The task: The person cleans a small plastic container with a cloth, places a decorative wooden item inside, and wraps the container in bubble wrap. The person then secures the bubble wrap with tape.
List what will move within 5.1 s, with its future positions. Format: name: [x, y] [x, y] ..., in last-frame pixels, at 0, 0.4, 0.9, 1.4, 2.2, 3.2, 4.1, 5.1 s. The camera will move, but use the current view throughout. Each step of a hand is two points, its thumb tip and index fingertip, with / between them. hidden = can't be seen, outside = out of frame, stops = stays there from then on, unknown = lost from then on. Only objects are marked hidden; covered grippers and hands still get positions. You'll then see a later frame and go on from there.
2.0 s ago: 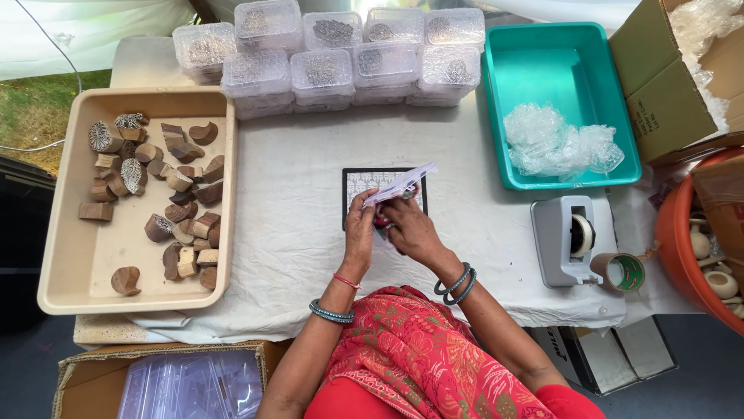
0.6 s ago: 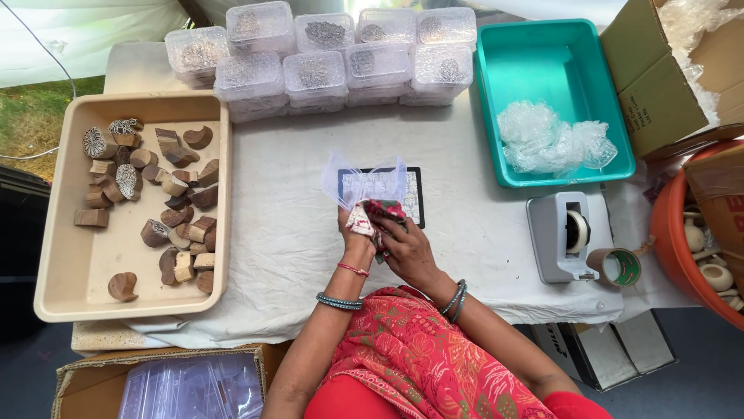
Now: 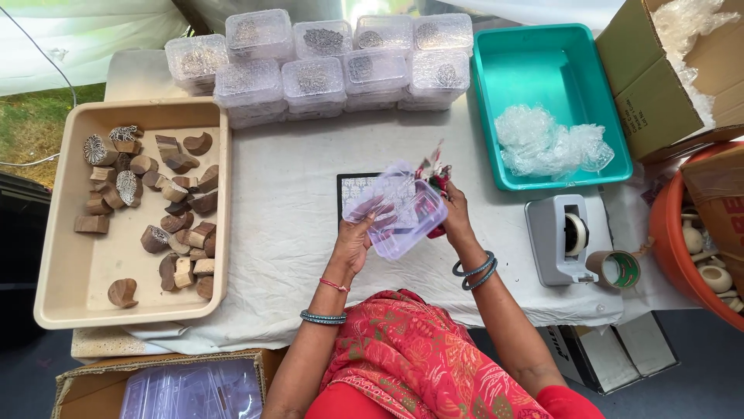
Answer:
clear plastic container with hinged lid: [395, 211] [389, 213] [382, 201] [379, 201] [379, 190] [378, 178] stops
red floral cloth: [435, 180] [482, 208] stops
carved wooden printing block: [167, 271] [167, 271] [167, 271] [167, 271] [167, 271] [167, 271] [167, 271] [188, 250]
left hand: [374, 213]/[377, 196] [367, 197]/[367, 183] [370, 234]/[356, 208] [370, 247]/[370, 218] [363, 249]/[369, 217] [292, 288]/[286, 276] [146, 278]/[121, 267] [172, 250]/[187, 242]
right hand: [436, 194]/[430, 184] [435, 215]/[445, 196] [411, 203]/[414, 201] [402, 185]/[411, 173] [403, 173]/[412, 182] [401, 214]/[423, 186] [413, 211]/[437, 190] [420, 217]/[435, 196]

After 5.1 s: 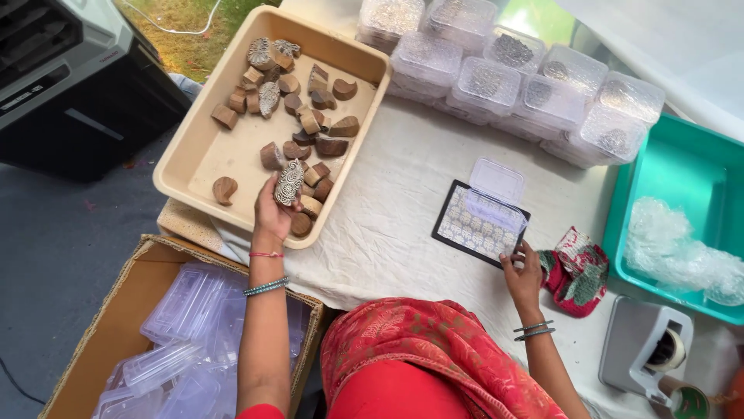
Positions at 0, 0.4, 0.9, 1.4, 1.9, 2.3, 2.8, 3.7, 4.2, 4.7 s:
red floral cloth: [574, 272] [548, 254] [561, 269] [533, 244] [549, 279] [547, 263] [516, 282] [559, 275] [572, 276] [528, 259]
carved wooden printing block: [288, 183] [405, 224] [482, 254] [488, 273] [500, 241] [520, 265] [494, 234] [534, 248] [529, 254] [509, 246]
left hand: [273, 176]/[289, 175] [389, 211]/[403, 206] [476, 230]/[488, 240] [488, 245]/[497, 249] [485, 212]/[517, 223] [514, 239]/[523, 265] [481, 213]/[493, 222] [522, 267]/[518, 241] [510, 251]/[510, 225] [500, 238]/[510, 229]
right hand: [503, 254]/[523, 240] [528, 273]/[561, 257] [561, 275]/[573, 269] [530, 256]/[538, 239] [546, 292]/[554, 275] [536, 256]/[537, 244] [511, 279]/[519, 264] [561, 263]/[561, 257] [569, 263]/[566, 256] [514, 263]/[527, 257]

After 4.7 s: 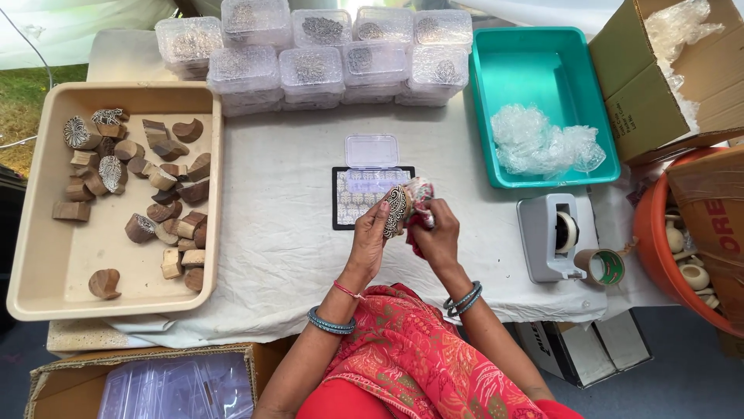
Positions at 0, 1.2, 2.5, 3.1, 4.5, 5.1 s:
red floral cloth: [420, 212] [433, 210] [474, 191] [465, 191] stops
carved wooden printing block: [395, 209] [403, 209] [390, 207] [394, 214] [364, 190] [370, 188]
left hand: [386, 204]/[396, 191] [404, 217]/[396, 194] [398, 218]/[386, 201] [360, 219]/[353, 208] [351, 222]/[349, 207] [352, 228]/[350, 205]
right hand: [415, 220]/[422, 210] [433, 198]/[428, 194] [452, 213]/[471, 183] [399, 231]/[405, 205] [379, 204]/[375, 181] [403, 152]/[414, 136]

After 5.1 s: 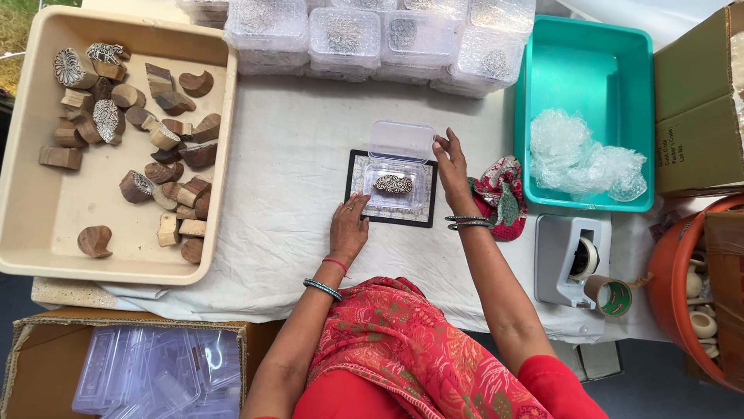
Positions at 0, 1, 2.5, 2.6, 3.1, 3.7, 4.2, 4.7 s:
clear plastic container with hinged lid: [396, 172] [394, 186] [394, 188] [394, 188] [392, 185] [387, 180] stops
red floral cloth: [500, 199] [500, 199] [500, 199] [500, 199] [500, 199] [484, 182] [388, 162] [408, 184]
left hand: [366, 219]/[368, 195] [374, 210]/[371, 187] [365, 206]/[375, 183] [365, 206]/[375, 182] [375, 216]/[369, 182] [381, 229]/[383, 196] stops
right hand: [435, 147]/[448, 129] [410, 205]/[419, 184] [407, 215]/[413, 175] [407, 215]/[414, 175] [406, 215]/[416, 177] [478, 203]/[481, 184] [384, 186]/[372, 168] [409, 215]/[398, 198]

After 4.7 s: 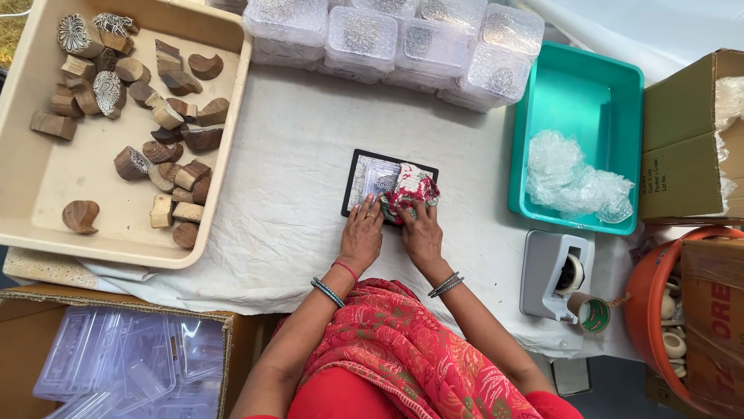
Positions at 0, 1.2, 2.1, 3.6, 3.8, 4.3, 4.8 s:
red floral cloth: [412, 191] [436, 196] [414, 207] [411, 161] [424, 159] [433, 203] [427, 215]
left hand: [379, 233]/[382, 206] [383, 236]/[384, 199] [368, 202]/[362, 187] [360, 219]/[372, 196] [360, 219]/[370, 192] [367, 217]/[370, 190] [368, 202]/[384, 166]
right hand: [409, 221]/[401, 204] [419, 218]/[422, 207] [393, 217]/[386, 199] [376, 162]/[365, 158] [397, 159]/[385, 154] [423, 210]/[426, 202] [414, 228]/[417, 220]

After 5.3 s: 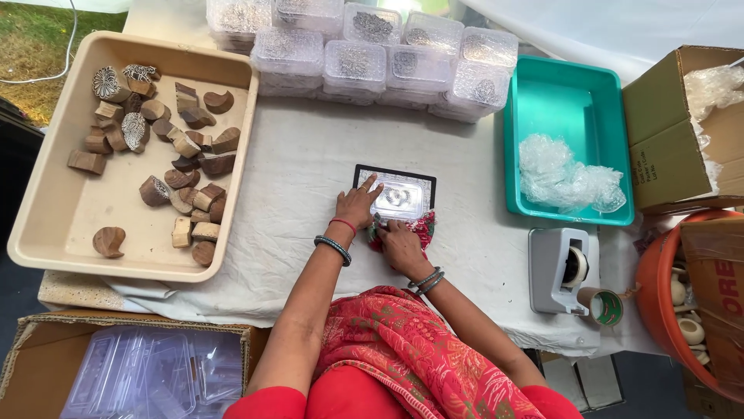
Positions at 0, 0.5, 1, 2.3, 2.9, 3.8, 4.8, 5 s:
red floral cloth: [409, 232] [435, 216] [436, 249] [462, 212] [505, 241] stops
left hand: [371, 222]/[382, 186] [377, 222]/[381, 187] [377, 218]/[387, 189] [383, 241]/[396, 215] [371, 263]/[368, 236] [358, 286]/[359, 262] [387, 243]/[391, 211] [386, 245]/[391, 213]
right hand: [386, 241]/[383, 233] [442, 197]/[447, 186] [427, 231]/[429, 225] [467, 229]/[460, 222] [401, 227]/[407, 182] [393, 224]/[397, 187] [563, 180]/[569, 150] [564, 180]/[566, 170]

